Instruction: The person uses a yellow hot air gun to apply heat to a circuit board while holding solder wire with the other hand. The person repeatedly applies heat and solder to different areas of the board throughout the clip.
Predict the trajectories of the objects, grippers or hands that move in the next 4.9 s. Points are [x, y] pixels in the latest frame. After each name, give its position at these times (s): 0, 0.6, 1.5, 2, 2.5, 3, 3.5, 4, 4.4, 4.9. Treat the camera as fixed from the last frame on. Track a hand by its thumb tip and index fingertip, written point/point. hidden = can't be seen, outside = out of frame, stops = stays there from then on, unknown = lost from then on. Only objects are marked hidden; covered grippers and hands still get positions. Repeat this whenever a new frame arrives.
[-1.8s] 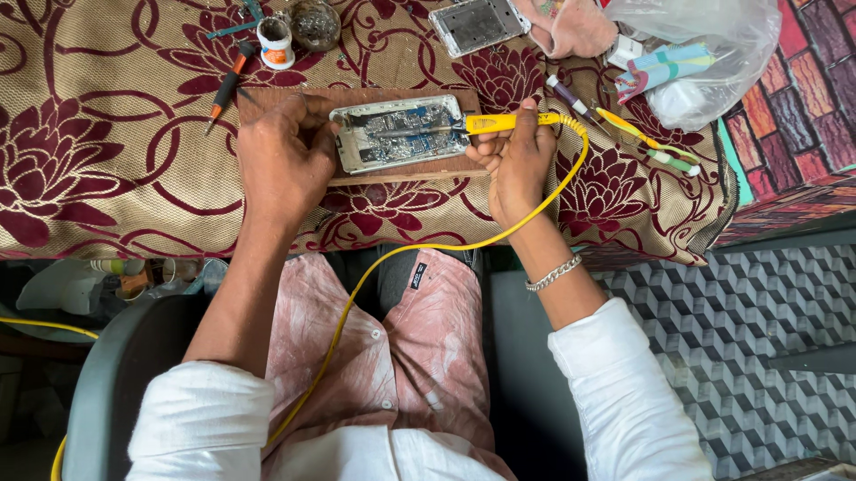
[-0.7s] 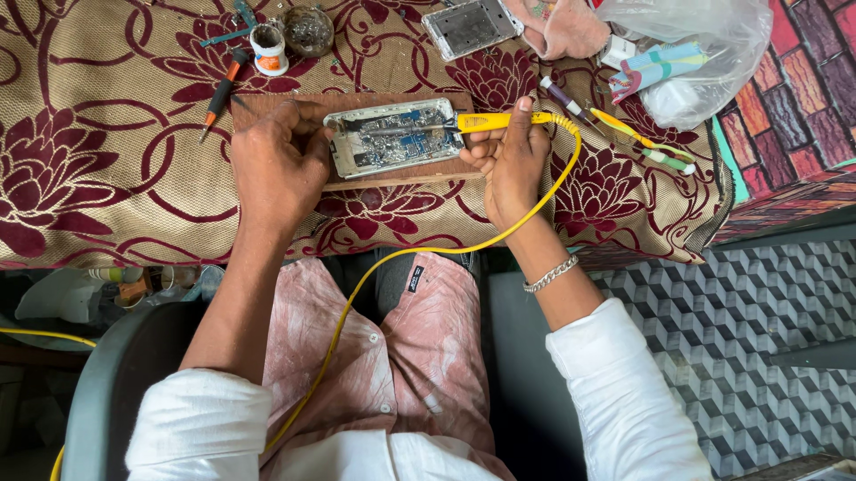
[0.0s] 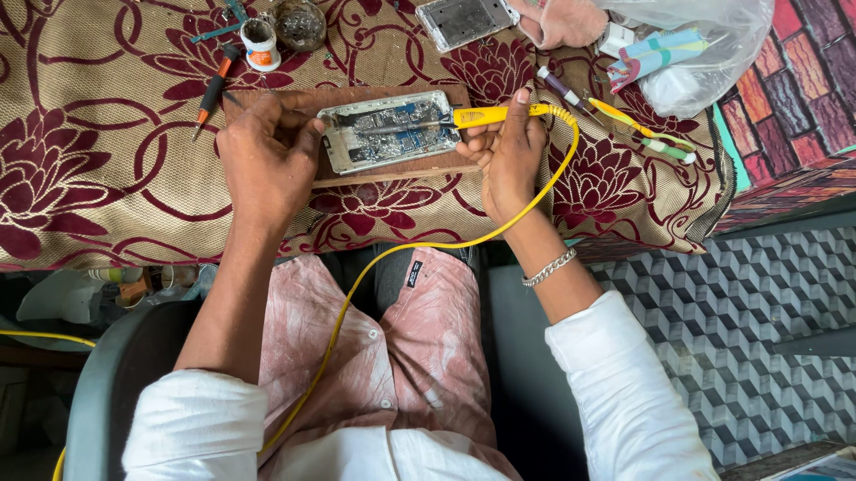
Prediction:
thin solder wire: [241, 106] [268, 96] [269, 97] [237, 105] [232, 109] [238, 116] [237, 117] [232, 116] [235, 117] [234, 110]
right hand: [526, 94]/[493, 117] [527, 95]/[494, 117] [531, 93]/[495, 113] [531, 96]/[494, 112] [516, 101]/[489, 118] [513, 100]/[487, 106] [510, 101]/[483, 112] [513, 99]/[485, 109] [507, 100]/[480, 111] [506, 95]/[479, 106]

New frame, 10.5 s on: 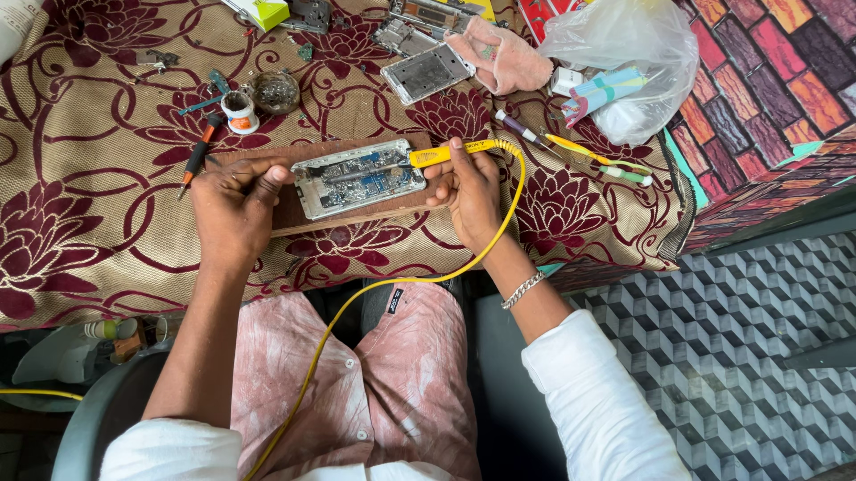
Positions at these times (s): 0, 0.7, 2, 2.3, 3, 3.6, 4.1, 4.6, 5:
yellow soldering iron: [425, 158] [497, 90] outside outside outside [831, 29] [539, 102] [458, 146] [450, 154]
left hand: [284, 169]/[286, 167] [280, 172]/[280, 169] [286, 174]/[278, 167] [284, 174]/[280, 164] [269, 167]/[272, 155] [264, 168]/[269, 156] [278, 171]/[281, 169] [275, 169]/[278, 160] [275, 171]/[272, 155]
right hand: [459, 140]/[442, 154] [522, 111]/[513, 78] outside [855, 105]/outside outside [839, 117]/outside [615, 89]/[572, 83] [503, 134]/[469, 134] [484, 144]/[462, 144]

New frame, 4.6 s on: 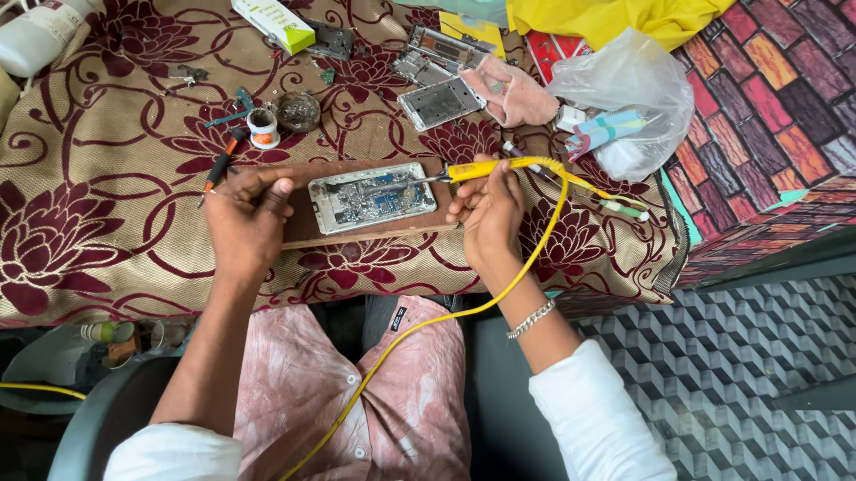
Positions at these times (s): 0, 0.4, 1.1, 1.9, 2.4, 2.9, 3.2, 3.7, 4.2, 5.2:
yellow soldering iron: [464, 171] [456, 179] stops
thin solder wire: [246, 186] [240, 192] [253, 181] [272, 182] [278, 185] [271, 189] [273, 193] [265, 207] [257, 211] [275, 205]
left hand: [291, 182]/[294, 174] [291, 184]/[289, 169] [291, 184]/[286, 169] [284, 182]/[278, 173] [284, 180]/[278, 171] [297, 185]/[280, 165] [297, 188]/[281, 167] [299, 189]/[287, 171] [301, 192]/[287, 164] [307, 209]/[289, 167]
right hand: [507, 163]/[476, 161] [488, 171]/[467, 170] [471, 176]/[467, 177] stops

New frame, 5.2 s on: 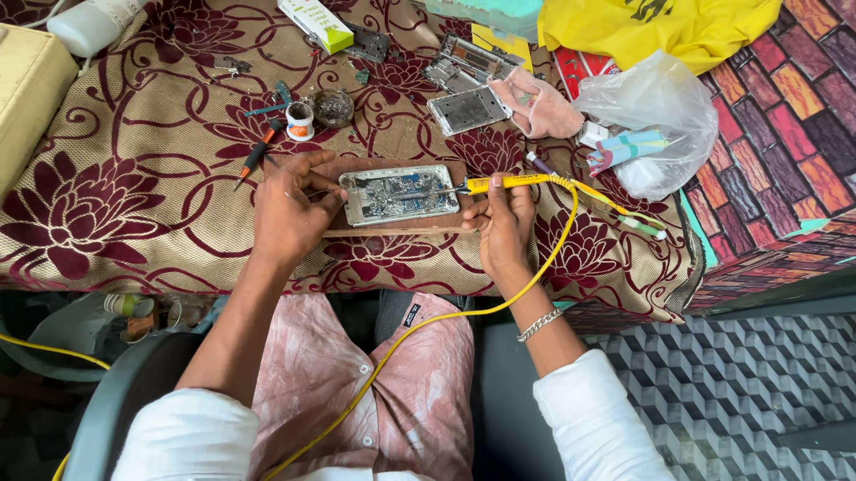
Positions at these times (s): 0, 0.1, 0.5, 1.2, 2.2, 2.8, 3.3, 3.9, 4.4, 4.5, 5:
yellow soldering iron: [480, 184] [480, 187] [479, 187] [481, 187] [473, 184] [473, 180] stops
left hand: [340, 197]/[327, 156] [340, 197]/[330, 151] [343, 197]/[333, 153] [341, 195]/[333, 154] [337, 189]/[335, 161] [337, 185]/[334, 159] [337, 185]/[333, 157] [334, 194]/[341, 164] stops
right hand: [495, 181]/[491, 179] [495, 179]/[491, 177] [493, 182]/[491, 182] [497, 179]/[493, 183] [488, 177]/[480, 185] [486, 174]/[481, 184] [487, 176]/[482, 182] [484, 170]/[479, 179] stops

